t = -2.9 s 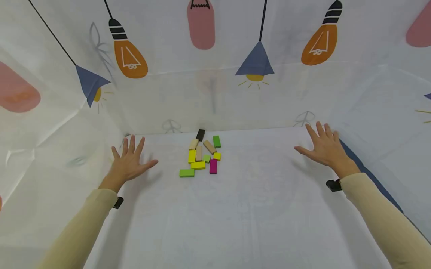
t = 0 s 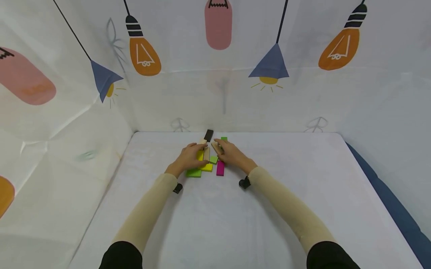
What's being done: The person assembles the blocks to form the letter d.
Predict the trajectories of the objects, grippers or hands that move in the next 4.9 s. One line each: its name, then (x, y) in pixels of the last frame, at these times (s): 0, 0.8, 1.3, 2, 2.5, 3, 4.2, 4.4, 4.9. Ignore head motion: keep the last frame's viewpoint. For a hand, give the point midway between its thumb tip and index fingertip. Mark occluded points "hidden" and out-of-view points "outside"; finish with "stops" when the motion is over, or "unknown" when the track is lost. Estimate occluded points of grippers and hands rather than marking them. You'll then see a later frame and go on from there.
long plain wooden block: (207, 153) (206, 156) (206, 156) (208, 154) (213, 159) (222, 166) (246, 193) (249, 194) (252, 196)
long plain wooden block: (217, 149) (214, 149) (215, 150) (224, 152) (240, 156) (253, 162) (260, 167) stops
left hand: (208, 154) (207, 158) (207, 157) (210, 155) (215, 161) (224, 168) (249, 195) (252, 197) (254, 199)
right hand: (216, 147) (213, 150) (214, 152) (222, 152) (238, 158) (252, 163) (260, 168) stops

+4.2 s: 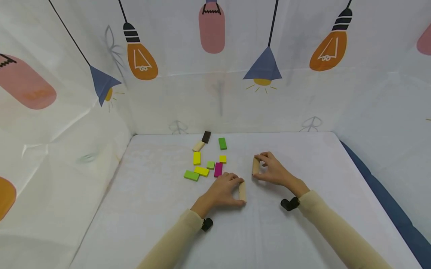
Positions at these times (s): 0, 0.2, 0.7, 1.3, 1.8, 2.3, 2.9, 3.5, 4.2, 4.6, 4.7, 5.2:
long plain wooden block: (242, 192) (245, 193) (248, 195) (251, 195) stops
long plain wooden block: (256, 166) (256, 166) (257, 167) (258, 169) (257, 169) (256, 169) (254, 173) (251, 175) stops
left hand: (246, 194) (248, 196) (250, 197) (254, 198) (254, 198) (254, 198) (253, 202) stops
right hand: (256, 167) (256, 167) (257, 168) (258, 170) (258, 170) (256, 170) (253, 173) (251, 176) stops

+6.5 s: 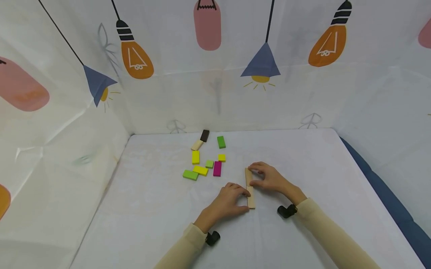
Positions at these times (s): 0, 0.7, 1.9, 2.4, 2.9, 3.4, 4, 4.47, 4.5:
left hand: (251, 206) (239, 197) (210, 171) (192, 173) (190, 174) (192, 175) (190, 175) (190, 169) (190, 168)
right hand: (250, 178) (252, 182) (250, 188) stops

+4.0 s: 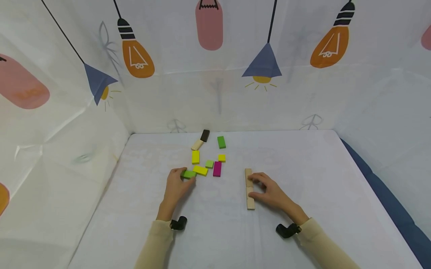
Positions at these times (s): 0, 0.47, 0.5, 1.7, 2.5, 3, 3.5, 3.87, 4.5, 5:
light green rectangular block: (189, 174) (189, 168) (190, 167) (231, 157) (247, 161) stops
left hand: (190, 175) (190, 168) (190, 168) (233, 158) (249, 162) (249, 163) (251, 164) (251, 166) (251, 166) (248, 164)

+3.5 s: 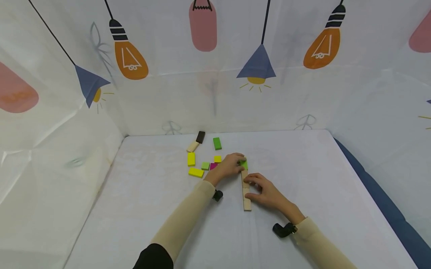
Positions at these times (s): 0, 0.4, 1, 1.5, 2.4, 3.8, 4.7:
dark brown block: (201, 137) (201, 137) (201, 137) (201, 137) (201, 137) (201, 138) (218, 141)
left hand: (247, 165) (247, 166) (247, 167) (244, 165) (202, 142) (199, 141) (217, 138)

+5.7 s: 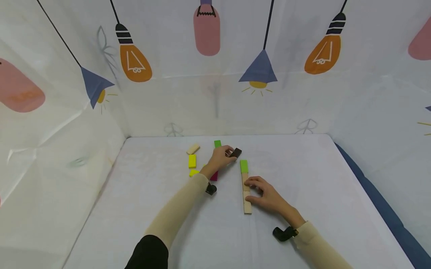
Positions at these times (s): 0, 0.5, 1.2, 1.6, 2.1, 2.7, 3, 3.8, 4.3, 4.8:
left hand: (236, 155) (236, 153) (241, 152) (244, 153) (245, 154) (245, 154) (245, 155) (224, 152) (200, 156) (193, 165)

